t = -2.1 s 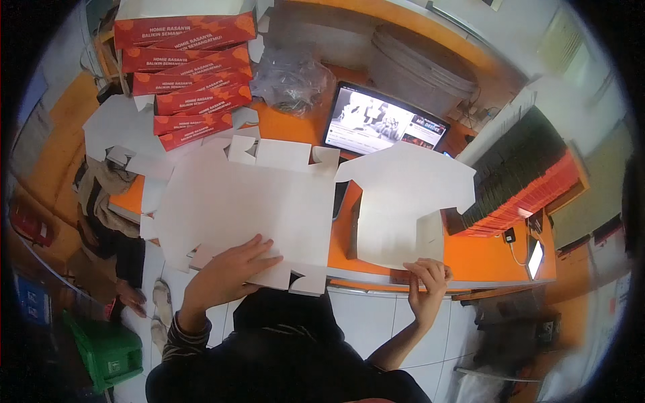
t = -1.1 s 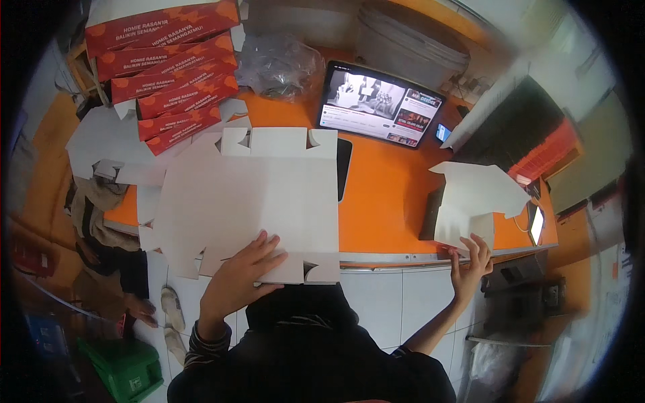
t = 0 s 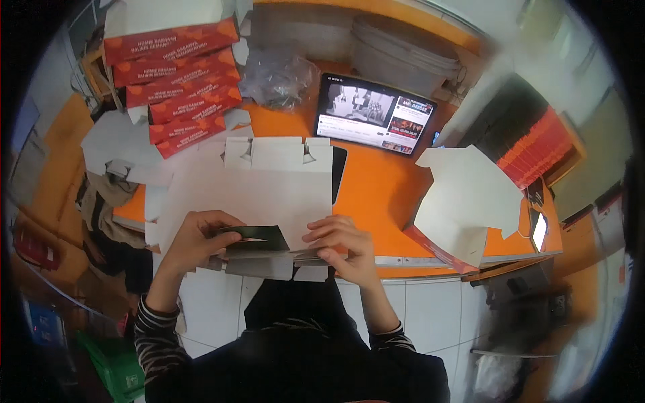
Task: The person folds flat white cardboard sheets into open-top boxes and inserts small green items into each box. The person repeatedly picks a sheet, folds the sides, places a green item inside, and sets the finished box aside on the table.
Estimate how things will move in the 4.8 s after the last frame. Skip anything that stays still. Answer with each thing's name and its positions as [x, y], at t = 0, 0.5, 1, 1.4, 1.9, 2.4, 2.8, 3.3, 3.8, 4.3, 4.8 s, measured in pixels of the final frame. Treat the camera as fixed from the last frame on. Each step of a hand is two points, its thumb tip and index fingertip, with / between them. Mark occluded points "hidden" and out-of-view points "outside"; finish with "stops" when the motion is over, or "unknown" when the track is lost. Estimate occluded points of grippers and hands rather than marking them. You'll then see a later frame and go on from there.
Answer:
red and white cardboard box: [252, 201] [241, 200] [241, 202] [236, 212] [218, 203] [225, 207] [236, 220] [216, 208] [262, 192] [272, 204] [270, 195]
left hand: [238, 236]/[241, 231] [207, 215]/[211, 217] [220, 236]/[218, 231] [225, 248]/[224, 242] [140, 299]/[108, 274] [197, 233]/[180, 216] [230, 275]/[223, 248] [210, 273]/[196, 258] [199, 239]/[185, 215] [214, 252]/[194, 259] [230, 265]/[223, 250]
right hand: [315, 256]/[314, 248] [288, 250]/[288, 206] [257, 279]/[260, 268] [253, 248]/[257, 237] [274, 223]/[281, 231] [248, 260]/[257, 262] [239, 262]/[249, 259] [239, 255]/[319, 148] [277, 268]/[265, 225] [256, 263]/[248, 224] [238, 251]/[208, 216]

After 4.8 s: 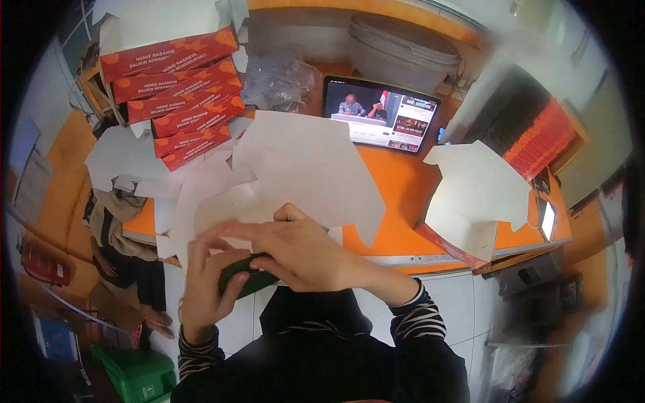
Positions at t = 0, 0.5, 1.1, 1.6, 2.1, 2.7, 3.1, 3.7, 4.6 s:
red and white cardboard box: [282, 201] [261, 209] [234, 217] [265, 187] [516, 204] [483, 206] stops
red and white cardboard box: hidden hidden [294, 198] [294, 198] [294, 198] [268, 208] [265, 213] [264, 209] [256, 206]
left hand: [246, 274]/[239, 260] [217, 261]/[207, 267] [227, 277]/[213, 287] [297, 273]/[300, 252] [313, 275]/[322, 252] [270, 290]/[274, 273] [266, 270]/[264, 265] [230, 231]/[232, 221] [226, 225]/[228, 227]
right hand: [255, 260]/[223, 227] [284, 242]/[279, 205] [252, 284]/[245, 244] [293, 245]/[337, 189] [533, 267]/[532, 250] [535, 253]/[545, 243] [332, 294]/[331, 270] [309, 249]/[311, 239] [256, 231]/[253, 215]

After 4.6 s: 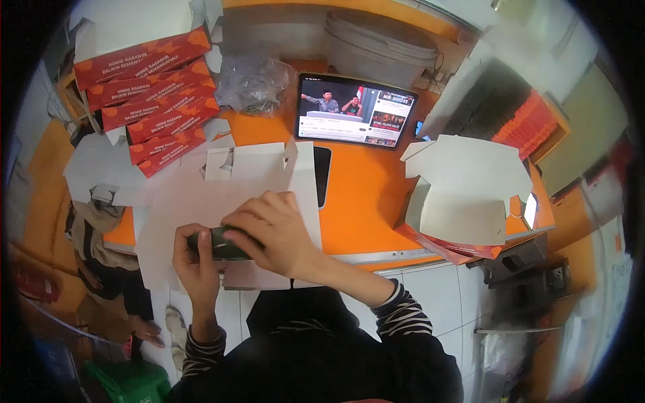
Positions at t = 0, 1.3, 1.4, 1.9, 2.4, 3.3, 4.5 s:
red and white cardboard box: [232, 212] [222, 215] [215, 218] [220, 213] [224, 230] [260, 218] [219, 232]
left hand: [203, 232]/[206, 233] [222, 259]/[212, 242] [211, 255]/[202, 240] [235, 280]/[204, 254] [216, 307]/[202, 295] [208, 277]/[191, 286] [174, 271]/[170, 280]
right hand: [234, 237]/[230, 221] [251, 272]/[263, 274] [246, 278]/[260, 277] [252, 322]/[240, 276] [271, 269]/[280, 162] [256, 276]/[243, 244] [239, 251]/[235, 209]

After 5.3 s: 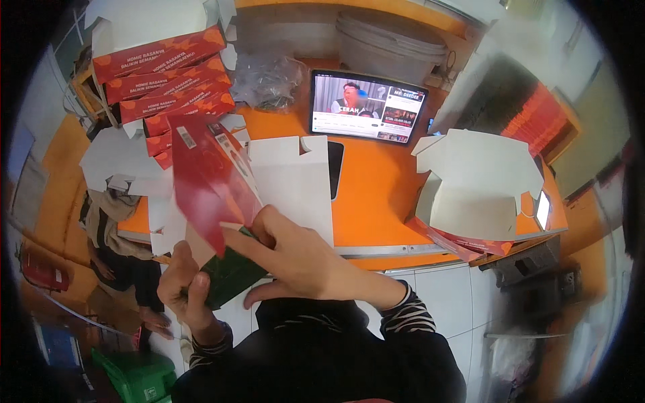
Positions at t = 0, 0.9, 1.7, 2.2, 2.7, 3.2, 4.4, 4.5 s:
red and white cardboard box: [217, 212] [485, 160] [475, 178] stops
red and white cardboard box: [287, 186] [287, 186] [250, 207] [247, 200] [250, 192] [238, 210] [238, 202] [232, 204]
left hand: [206, 276]/[200, 286] [439, 217]/[443, 210] [268, 288]/[281, 240] [229, 252]/[235, 237] [214, 231]/[220, 234] [214, 241]/[213, 238] [240, 254]/[218, 225] [232, 246]/[216, 223]
right hand: [249, 288]/[223, 238] [537, 263]/[561, 266] [322, 273]/[320, 265] [285, 240]/[294, 233] [299, 236]/[299, 227] [244, 263]/[247, 253] [266, 259]/[273, 255] [263, 263]/[270, 258]

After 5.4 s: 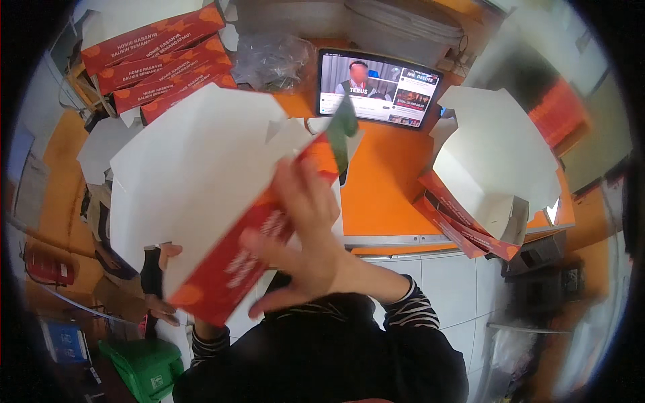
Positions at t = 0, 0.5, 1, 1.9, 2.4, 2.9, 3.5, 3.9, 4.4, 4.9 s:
red and white cardboard box: [227, 196] [240, 217] [281, 184] [286, 192] [272, 189] [252, 191] [224, 207] [354, 193] [555, 153] [513, 160]
left hand: [214, 265]/[186, 253] [219, 273]/[211, 254] [234, 263]/[186, 205] [220, 270]/[196, 264] [206, 259]/[204, 255] [175, 248]/[175, 258] [203, 274]/[198, 281] [241, 282]/[244, 255] [452, 156]/[469, 165] [459, 200]/[481, 185]
right hand: [247, 297]/[237, 227] [283, 257]/[275, 154] [278, 248]/[247, 215] [249, 244]/[222, 221] [230, 264]/[195, 250] [260, 228]/[268, 191] [245, 279]/[237, 234] [366, 256]/[362, 221] [553, 268]/[576, 271] [512, 243]/[529, 233]

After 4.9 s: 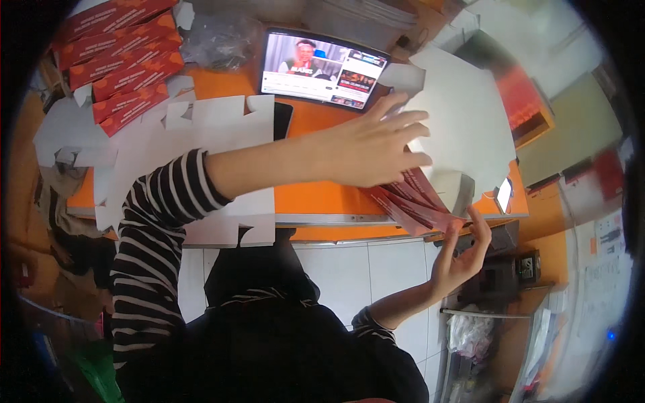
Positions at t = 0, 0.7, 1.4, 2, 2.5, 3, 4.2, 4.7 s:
red and white cardboard box: [459, 136] [444, 141] [444, 131] stops
red and white cardboard box: [197, 156] [197, 156] [179, 162] [173, 153] [157, 159] [162, 164] [170, 145] [155, 160]
left hand: [399, 177]/[423, 162] [201, 266]/[221, 218] [195, 238]/[197, 225] [161, 182]/[167, 185] [147, 206]/[149, 204] [180, 213]/[177, 206] [174, 247]/[155, 219] [149, 249]/[123, 237]
right hand: [459, 224]/[477, 214] [421, 203]/[446, 178] [286, 247]/[288, 210] [247, 213]/[252, 194] [190, 211]/[194, 192] [202, 221]/[210, 207] [182, 249]/[194, 240] [184, 221]/[263, 84]

